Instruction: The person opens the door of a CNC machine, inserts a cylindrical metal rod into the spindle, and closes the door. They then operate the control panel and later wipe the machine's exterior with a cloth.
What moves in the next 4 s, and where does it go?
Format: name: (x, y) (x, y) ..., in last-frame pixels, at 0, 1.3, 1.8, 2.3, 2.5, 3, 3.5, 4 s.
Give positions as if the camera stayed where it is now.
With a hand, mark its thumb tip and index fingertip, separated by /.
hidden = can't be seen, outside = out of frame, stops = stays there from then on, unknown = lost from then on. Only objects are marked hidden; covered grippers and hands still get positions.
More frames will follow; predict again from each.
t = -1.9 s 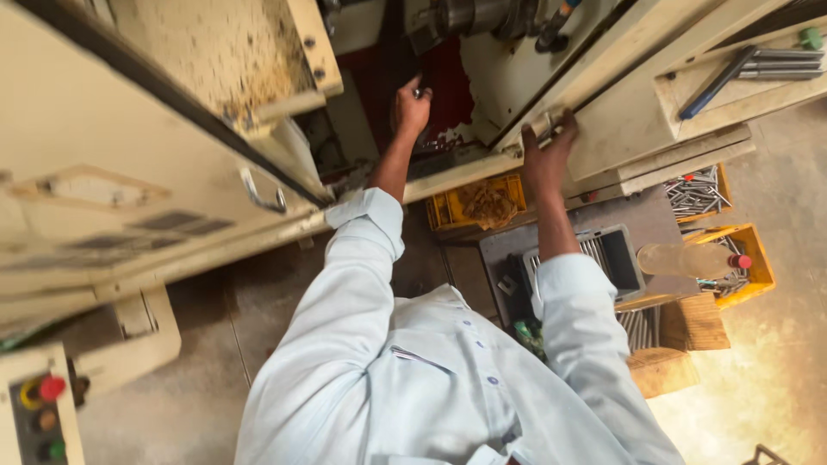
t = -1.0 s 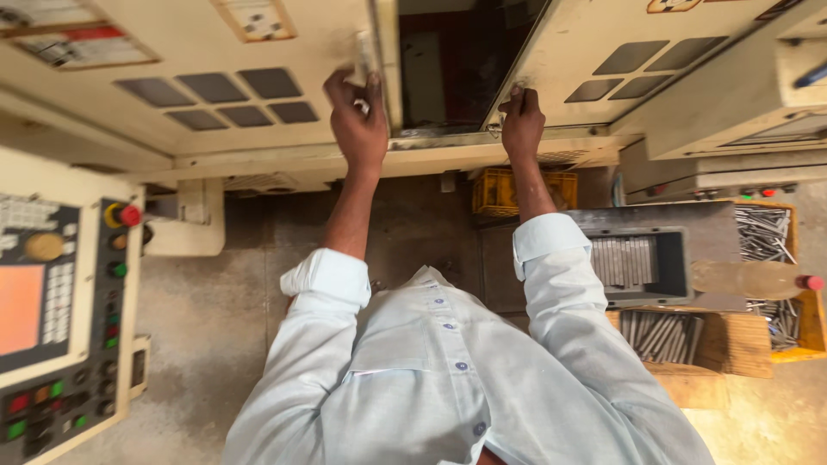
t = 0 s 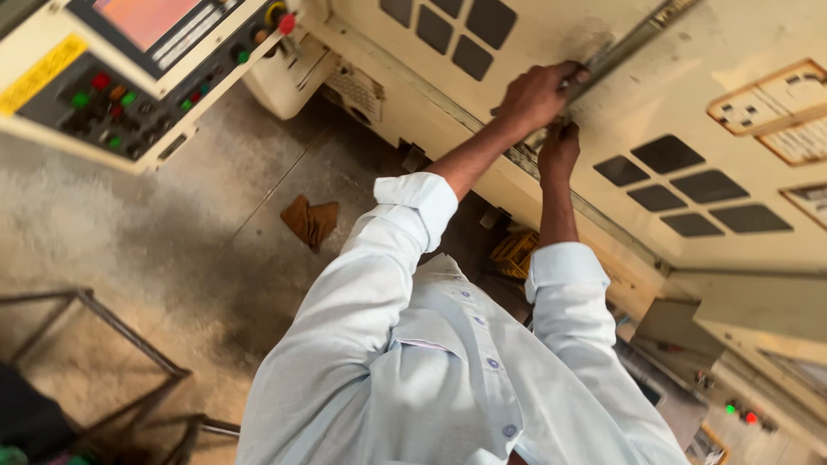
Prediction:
cream sliding machine door with vents and warning labels: (498, 39) outside stops
cream sliding machine door with vents and warning labels: (704, 152) (667, 161) stops
cylindrical metal rod: (566, 83) (267, 54) (299, 70) (404, 105) (444, 127) (564, 156) (586, 130) (534, 102)
left hand: (582, 75)/(584, 70) (252, 53)/(247, 33) (310, 57)/(307, 48) (429, 95)/(433, 88) (471, 122)/(474, 116) (581, 82)/(574, 32) (325, 84)/(314, 68) (268, 63)/(249, 31)
right hand: (553, 111)/(558, 111) (259, 48)/(244, 27) (324, 91)/(315, 73) (403, 141)/(403, 113) (436, 162)/(441, 133) (543, 160)/(548, 151) (560, 125)/(564, 113) (510, 97)/(513, 87)

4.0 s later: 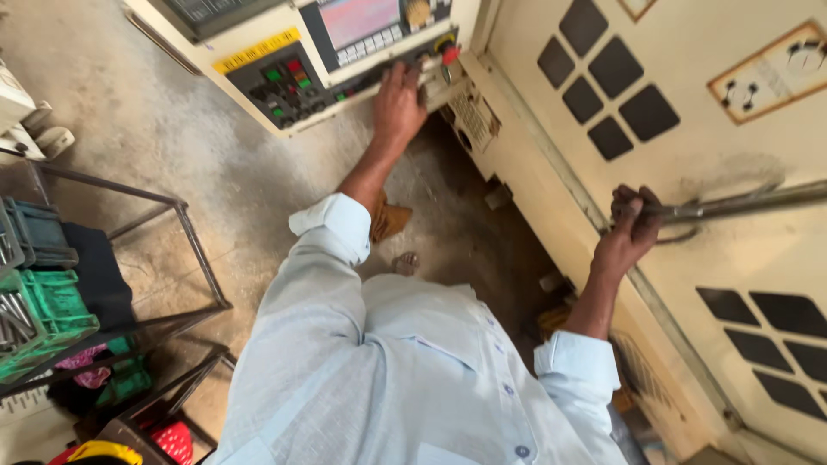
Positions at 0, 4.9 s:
cylindrical metal rod: (662, 212) (555, 176)
right hand: (638, 199)/(644, 188) (531, 176)/(538, 158)

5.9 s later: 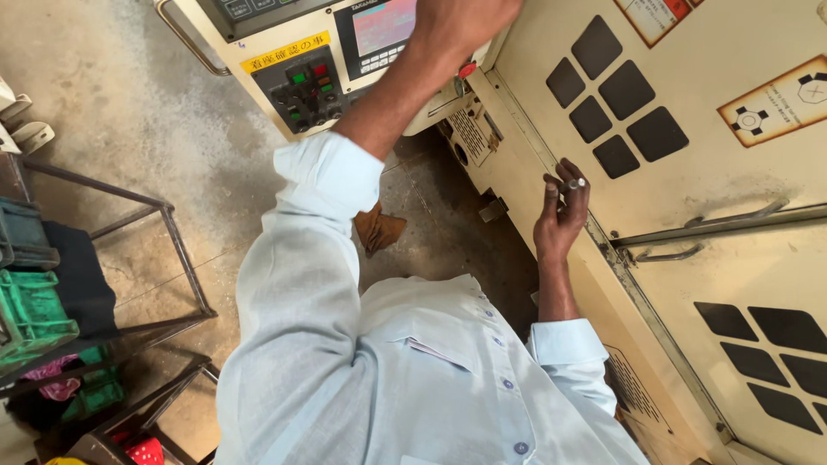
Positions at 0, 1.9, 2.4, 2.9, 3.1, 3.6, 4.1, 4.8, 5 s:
cream sliding machine door with vents and warning labels: (665, 103) (665, 103) (665, 103) (665, 103) (665, 103) (665, 103) (665, 103) (639, 80) (631, 65)
cylindrical metal rod: (570, 186) (569, 145) (512, 143) (488, 138) (492, 142) (472, 154) (362, 127) (326, 115) (327, 110)
right hand: (553, 181)/(560, 168) (550, 149)/(549, 131) (495, 146)/(493, 130) (470, 143)/(469, 127) (475, 152)/(476, 140) (474, 182)/(473, 164) (729, 205)/(803, 236) (724, 194)/(751, 172) (707, 177)/(727, 149)

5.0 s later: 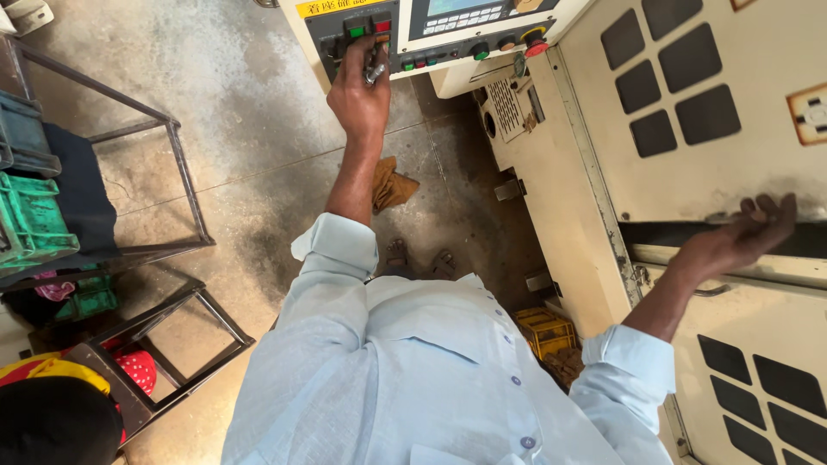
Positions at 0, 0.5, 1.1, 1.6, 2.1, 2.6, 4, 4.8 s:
cream sliding machine door with vents and warning labels: (715, 84) (706, 53) (681, 52) stops
cylindrical metal rod: (375, 70) (373, 70) (369, 74) (354, 80) (527, 117) (638, 76) (637, 61) (664, 88)
left hand: (381, 53)/(371, 44) (377, 53)/(372, 43) (372, 51)/(369, 53) (365, 54)/(363, 49) (549, 104)/(556, 88) (650, 69)/(658, 48) (654, 52)/(646, 44) (680, 87)/(692, 61)
right hand: (756, 222)/(788, 198) (720, 135)/(763, 112) (507, 38)/(510, 20) (562, 175)/(563, 162) (701, 86)/(731, 77) (760, 46)/(786, 49) (728, 63)/(737, 60) (684, 110)/(710, 85)

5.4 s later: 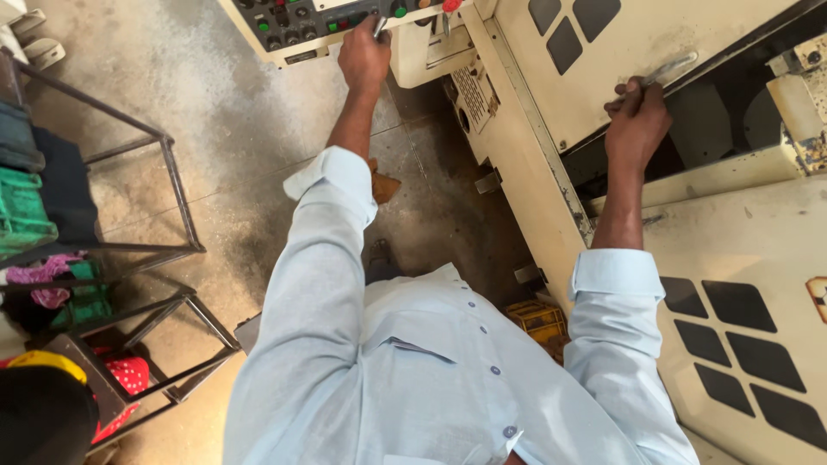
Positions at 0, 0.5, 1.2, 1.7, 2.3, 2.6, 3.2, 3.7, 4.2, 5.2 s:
cream sliding machine door with vents and warning labels: (627, 32) (641, 36) (651, 34) (652, 50) (628, 90) stops
cylindrical metal rod: (380, 27) (422, 13) (431, 13) (430, 16) (426, 22) (423, 22) (439, 35) (543, 129) (572, 290) (501, 358)
left hand: (391, 23)/(380, 4) outside (413, 6)/outside (414, 8)/outside (412, 14)/(406, 2) (411, 11)/(408, 7) (434, 25)/(427, 22) (542, 131)/(548, 112) (589, 312)/(598, 305) (500, 363)/(514, 367)
right hand: (633, 81)/(625, 84) (654, 130)/(650, 128) (672, 161)/(669, 164) (679, 183)/(681, 178) (675, 185)/(675, 184) (669, 183)/(676, 182) (663, 180)/(664, 177) (652, 196)/(671, 180) (544, 309)/(560, 300) (467, 340)/(484, 343)

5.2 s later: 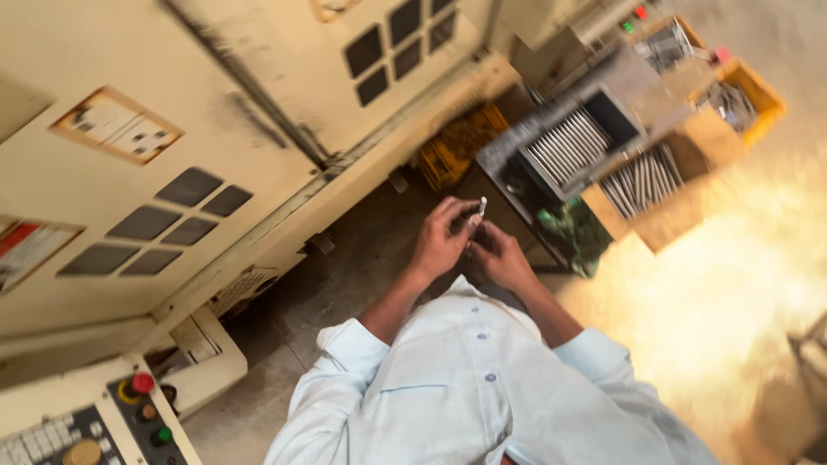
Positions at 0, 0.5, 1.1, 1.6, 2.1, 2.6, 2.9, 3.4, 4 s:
cylindrical metal rod: (476, 213) (543, 184) (501, 130) (410, 179) (411, 187) (448, 187) (471, 193) (438, 208) (351, 207)
small dark metal gauge: hidden hidden hidden hidden (513, 189) (495, 196) (486, 184) (452, 193) (403, 161)
left hand: (479, 218)/(479, 204) (551, 190)/(559, 173) (504, 140)/(506, 128) (418, 175)/(408, 173) (420, 182)/(411, 176) (461, 185)/(456, 176) (475, 195)/(474, 193) (442, 208)/(441, 210) (361, 195)/(360, 202)
right hand: (469, 245)/(467, 227) (534, 196)/(531, 178) (521, 181)/(520, 160) (512, 183)/(508, 161) (514, 187)/(506, 174) (494, 176)/(476, 178) (483, 159)/(465, 167) (450, 166)/(432, 175) (390, 146)/(397, 162)

